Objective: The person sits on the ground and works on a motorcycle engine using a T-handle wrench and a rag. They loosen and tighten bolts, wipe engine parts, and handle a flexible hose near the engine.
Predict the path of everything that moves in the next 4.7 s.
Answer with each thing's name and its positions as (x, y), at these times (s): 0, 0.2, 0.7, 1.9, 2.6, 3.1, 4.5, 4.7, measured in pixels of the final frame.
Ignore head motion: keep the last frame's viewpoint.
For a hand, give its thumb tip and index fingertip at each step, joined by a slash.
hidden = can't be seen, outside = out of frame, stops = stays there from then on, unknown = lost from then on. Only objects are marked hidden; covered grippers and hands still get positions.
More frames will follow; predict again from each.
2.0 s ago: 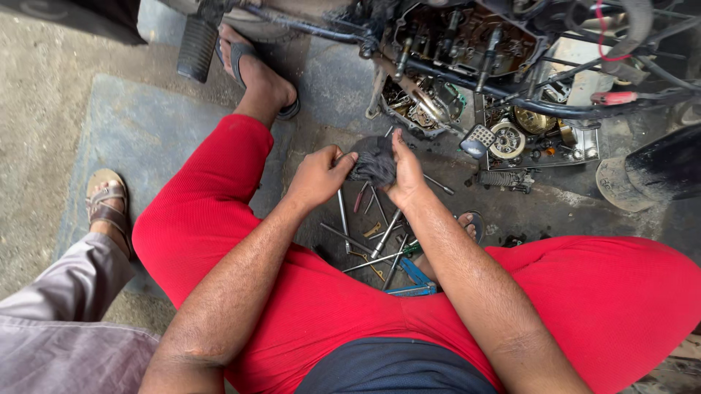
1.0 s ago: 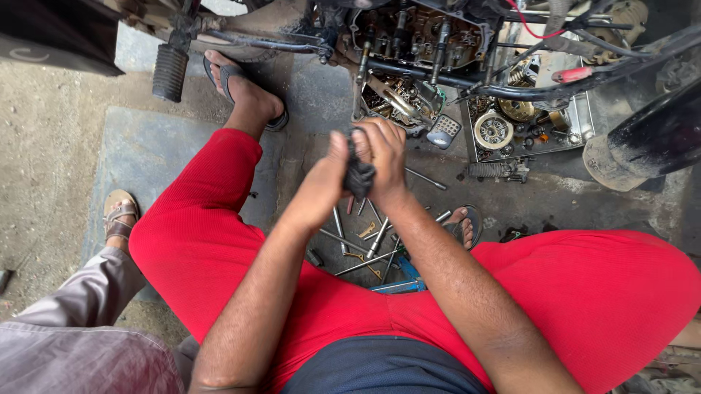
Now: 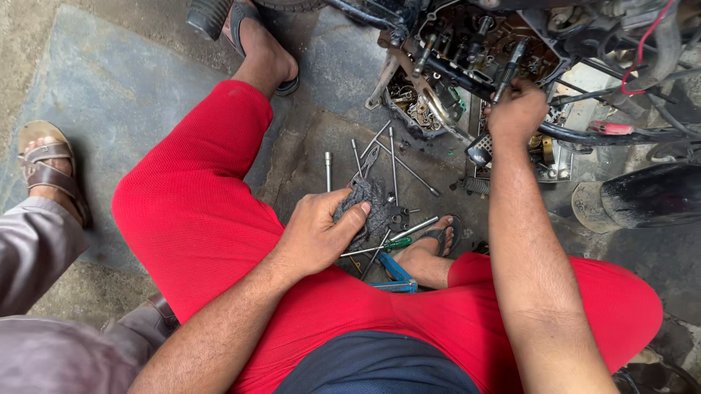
dark grey rag: (367, 206) (366, 201) (370, 204) (358, 191) (359, 196) (348, 189) (354, 208) (348, 212)
left hand: (365, 206)/(356, 218) (358, 201)/(356, 213) (362, 204)/(361, 213) (351, 194)/(357, 205) (356, 192)/(353, 205) (361, 196)/(352, 191) (371, 229)/(357, 214) (362, 219)/(346, 212)
right hand: (507, 89)/(511, 80) (499, 98)/(502, 89) (506, 98)/(504, 96) (505, 93)/(494, 97) (504, 175)/(495, 180) (368, 196)/(360, 197) (351, 187)/(337, 198) (357, 205)/(342, 204)

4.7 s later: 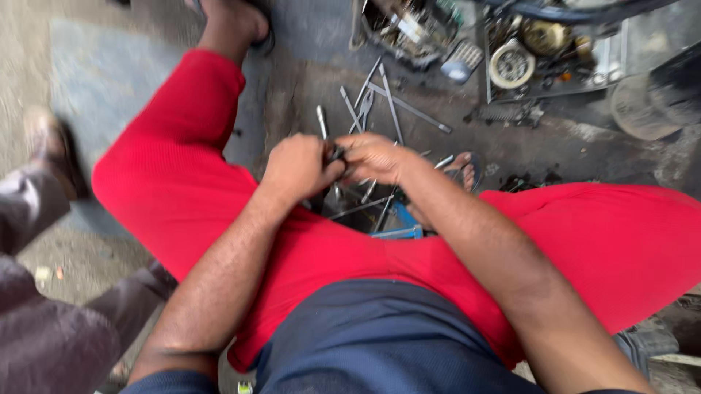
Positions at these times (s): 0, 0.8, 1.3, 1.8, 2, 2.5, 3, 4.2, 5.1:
dark grey rag: (332, 160) (272, 109) (286, 122) (303, 160) stops
long T-handle wrench: (391, 106) (391, 106) (391, 106) (386, 108) (398, 108) (495, 17) outside outside (453, 123)
black three-way socket wrench: (405, 163) (402, 168) (352, 123) stops
left hand: (340, 164)/(325, 159) (263, 108)/(257, 92) (267, 109)/(264, 97) (297, 102)/(296, 103) (330, 164)/(322, 162) (463, 55)/(465, 37) (473, 37)/outside (509, 42)/(511, 13) outside
right hand: (341, 151)/(327, 153) (403, 163)/(405, 166) (411, 148)/(407, 143) (407, 142)/(414, 136) (417, 142)/(419, 140) (446, 122)/(444, 106) (440, 95)/(437, 82) (471, 65)/(461, 48) (468, 159)/(475, 158)

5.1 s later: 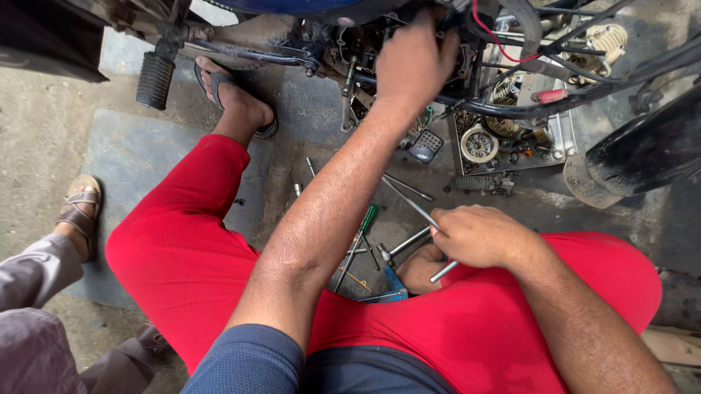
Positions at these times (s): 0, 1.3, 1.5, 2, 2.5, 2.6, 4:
long T-handle wrench: (411, 204) (409, 96) (416, 103) (431, 106) (396, 83) (395, 66) (390, 112)
left hand: (453, 34)/(439, 13) (376, 118)/(369, 120) (383, 139)/(386, 141) (411, 152)/(419, 147) (353, 110)/(355, 101) (351, 89)/(351, 81) (373, 145)/(384, 154)
right hand: (437, 230)/(445, 228) (454, 68)/(454, 55) (461, 59)/(460, 50) (462, 55)/(478, 62) (459, 66)/(464, 65) (460, 56)/(466, 55) (396, 97)/(392, 97)

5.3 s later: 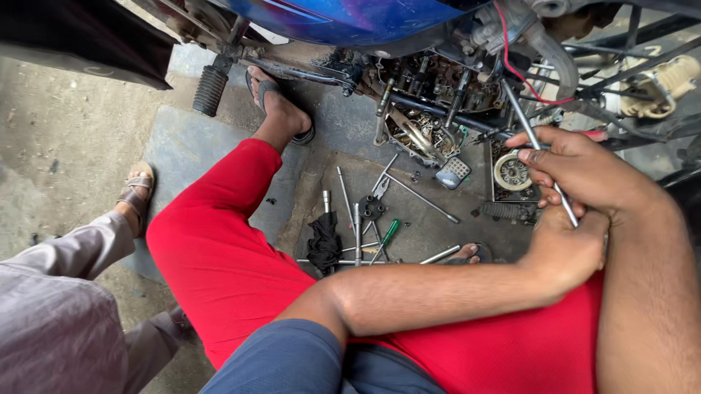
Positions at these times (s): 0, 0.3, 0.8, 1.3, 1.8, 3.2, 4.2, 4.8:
long T-handle wrench: (538, 148) (497, 176) (456, 174) (452, 186) (443, 194) (457, 205) (455, 134) (436, 143)
left hand: (613, 215)/(612, 230) (451, 188)/(448, 197) (486, 73)/(471, 56) (437, 43)/(439, 57) (464, 49)/(471, 60) (378, 163)/(394, 199) (458, 128)/(436, 157) (460, 116)/(437, 144)
right hand: (526, 158)/(511, 148) (485, 158)/(470, 143) (451, 176)/(439, 162) (446, 194)/(435, 182) (437, 187)/(425, 178) (464, 195)/(442, 205) (419, 235)/(413, 232) (393, 201)/(395, 190)

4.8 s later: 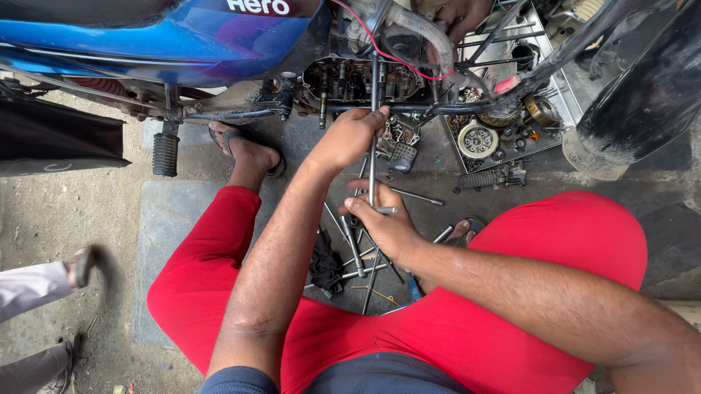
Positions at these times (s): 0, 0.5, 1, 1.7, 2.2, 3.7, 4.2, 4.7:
long T-handle wrench: (373, 137) (369, 122) (375, 117) (383, 134) (374, 132) (380, 133) hidden hidden
left hand: (385, 106)/(378, 137) (393, 203)/(379, 208) (398, 208)/(395, 216) (351, 190)/(373, 191) (380, 216)/(367, 199) (389, 200)/(376, 189) unknown
right hand: (351, 200)/(352, 190) (345, 222)/(346, 210) (392, 240)/(367, 224) (367, 189)/(361, 202) (371, 155)/(371, 177) (370, 130)/(369, 149) unknown

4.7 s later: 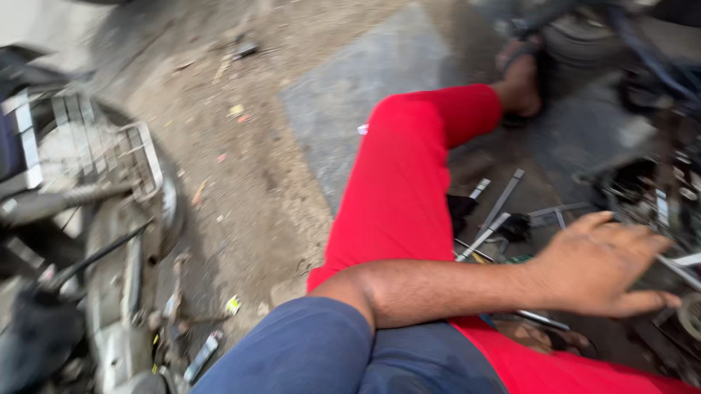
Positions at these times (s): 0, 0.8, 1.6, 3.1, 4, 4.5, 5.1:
left hand: (669, 294)/(642, 249) outside/(653, 279) (684, 260)/(664, 322) outside/(671, 285) outside (669, 276)/(633, 268) (679, 279)/(662, 289)

